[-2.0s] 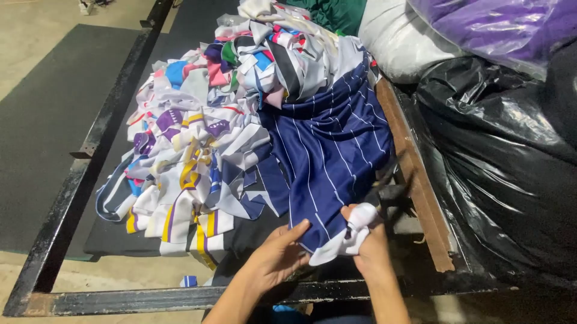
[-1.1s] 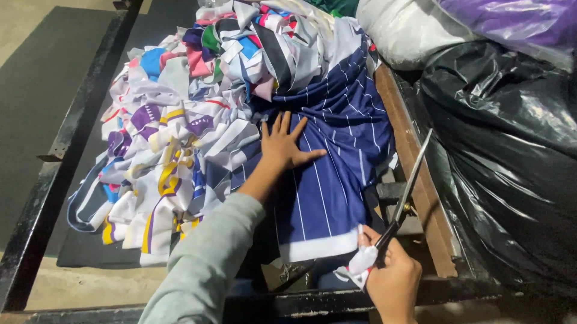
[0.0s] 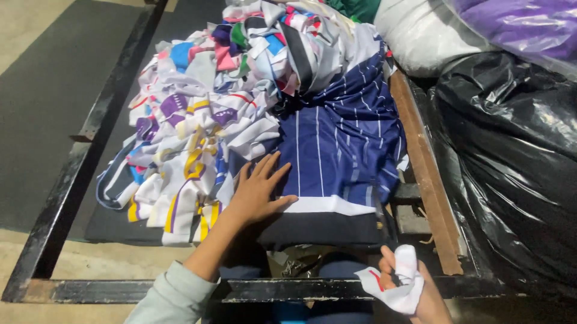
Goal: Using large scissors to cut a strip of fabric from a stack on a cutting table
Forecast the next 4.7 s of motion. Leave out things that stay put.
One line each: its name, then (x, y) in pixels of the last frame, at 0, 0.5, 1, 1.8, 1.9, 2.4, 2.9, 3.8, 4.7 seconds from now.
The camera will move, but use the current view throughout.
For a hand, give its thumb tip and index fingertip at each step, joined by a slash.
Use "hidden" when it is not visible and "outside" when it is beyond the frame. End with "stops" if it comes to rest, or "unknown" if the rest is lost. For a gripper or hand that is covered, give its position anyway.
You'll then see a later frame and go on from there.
large scissors with white cloth-wrapped handle: (385, 232) (338, 278) (325, 273) (317, 266) (315, 264) (312, 257) (308, 250) (309, 245) (307, 245)
left hand: (294, 198)/(290, 163) (289, 211)/(282, 206) (293, 215)/(299, 167) (291, 215)/(292, 164) (292, 215)/(293, 164) (291, 215)/(292, 164) (292, 216)/(292, 164) (290, 210)/(291, 204) (288, 210)/(291, 202)
right hand: (396, 260)/(385, 249) (372, 301)/(361, 296) (352, 320)/outside (317, 308)/(329, 321) (317, 305)/(327, 317) (313, 287)/(324, 313) (306, 282)/(311, 302) (310, 275)/(311, 309) (309, 276)/(312, 312)

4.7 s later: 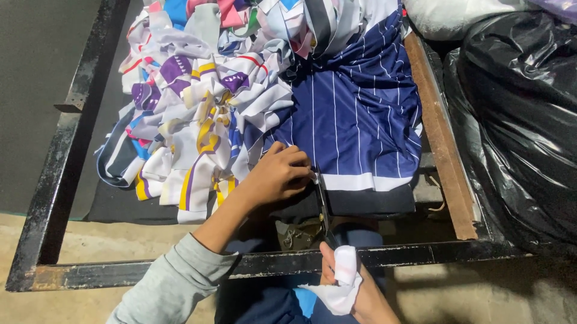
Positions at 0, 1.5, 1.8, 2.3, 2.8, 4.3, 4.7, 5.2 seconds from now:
large scissors with white cloth-wrapped handle: (325, 219) (322, 202) (322, 200) (322, 192) (323, 184) (322, 166) (321, 162) (322, 160)
left hand: (304, 185)/(308, 177) (307, 185)/(310, 179) (307, 185)/(311, 180) (309, 187)/(313, 181) (308, 187)/(313, 183) (303, 167)/(307, 147) (303, 159)/(307, 157) (305, 166)/(311, 162)
right hand: (328, 248)/(334, 282) (332, 243)/(321, 219) (327, 224)/(330, 259) (322, 213)/(332, 244) (323, 205)/(331, 239) (320, 180)/(322, 211) (318, 178)/(320, 208) (322, 183)/(317, 201)

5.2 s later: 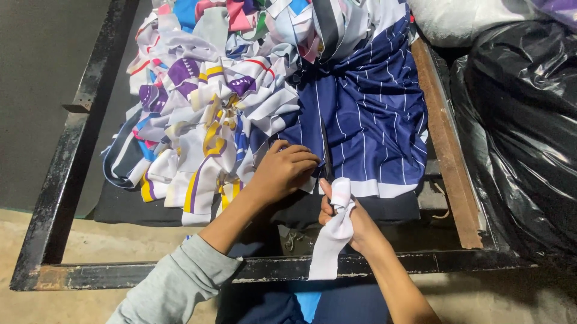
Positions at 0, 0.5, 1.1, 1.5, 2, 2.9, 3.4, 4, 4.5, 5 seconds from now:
large scissors with white cloth-wrapped handle: (328, 165) (330, 163) (328, 159) (328, 154) (329, 148) (355, 180) (354, 181) (339, 164) (332, 157) (329, 159)
left hand: (311, 171)/(316, 167) (312, 178)/(316, 170) (313, 182)/(316, 176) (315, 186)/(316, 182) (314, 190)/(312, 186) (332, 127)/(307, 130) (326, 130)/(314, 119) (310, 128)/(309, 124) stops
right hand: (328, 188)/(322, 206) (325, 178)/(325, 208) (324, 173)/(327, 204) (325, 163)/(328, 195) (330, 157)/(335, 187) (355, 207)/(364, 219) (357, 207)/(368, 234) (343, 186)/(353, 203) (333, 170)/(336, 197) (325, 178)/(331, 201)

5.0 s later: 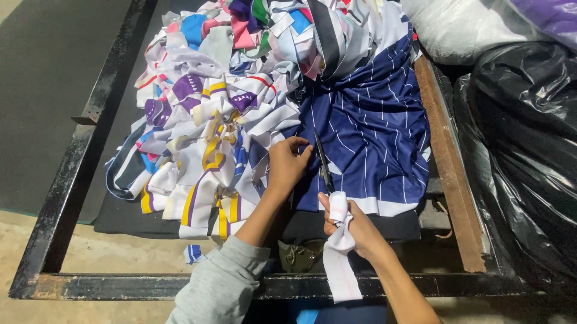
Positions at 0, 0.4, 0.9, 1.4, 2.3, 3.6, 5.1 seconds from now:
large scissors with white cloth-wrapped handle: (326, 176) (323, 174) (322, 172) (323, 166) (323, 159) (324, 143) (382, 219)
navy pinstriped fabric with white border: (363, 137) (363, 137) (363, 137) (363, 138) (363, 136) (365, 135) (374, 123)
left hand: (310, 147)/(308, 143) (310, 150)/(309, 144) (313, 153)/(311, 149) (315, 154)/(312, 151) (317, 156)/(313, 153) (317, 158)/(314, 154) (303, 137)/(295, 132)
right hand: (322, 195)/(328, 219) (319, 194)/(325, 212) (315, 182)/(321, 211) (315, 175)/(321, 207) (320, 178)/(329, 200) (323, 158)/(329, 177) (375, 251)/(396, 282)

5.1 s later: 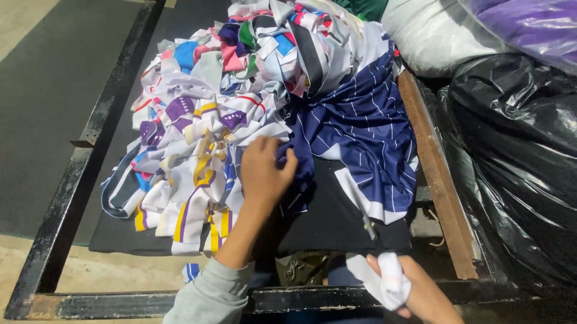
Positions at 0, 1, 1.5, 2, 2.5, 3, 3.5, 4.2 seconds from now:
large scissors with white cloth-wrapped handle: (370, 228) (375, 210) (353, 205) (350, 216) (334, 199) (334, 197) (335, 196) (330, 189)
left hand: (289, 151)/(282, 146) (349, 216)/(355, 204) (308, 170)/(310, 153) (310, 168)/(308, 156) (306, 166)/(304, 159) (308, 168)/(309, 164) (303, 174)/(317, 165) (302, 174)/(313, 164)
right hand: (364, 260)/(386, 291) (366, 237)/(389, 258) (353, 225)/(347, 221) (356, 243)/(371, 262) (338, 220)/(347, 251) (340, 219)/(348, 249) (339, 218)/(350, 245) (334, 210)/(345, 236)

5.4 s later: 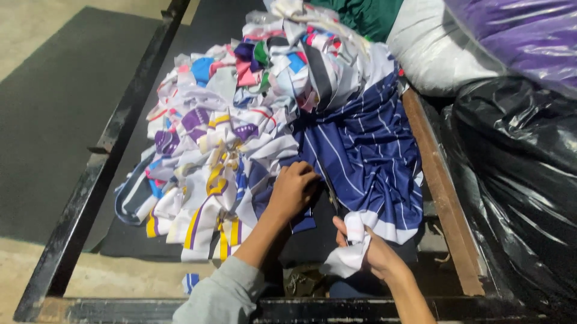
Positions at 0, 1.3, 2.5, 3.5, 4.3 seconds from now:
large scissors with white cloth-wrapped handle: (334, 200) (334, 197) (340, 196) (334, 192) (329, 186)
right hand: (334, 221)/(348, 249) (334, 216)/(346, 244) (346, 225)/(354, 222) (343, 219)/(344, 224) (328, 201)/(341, 227)

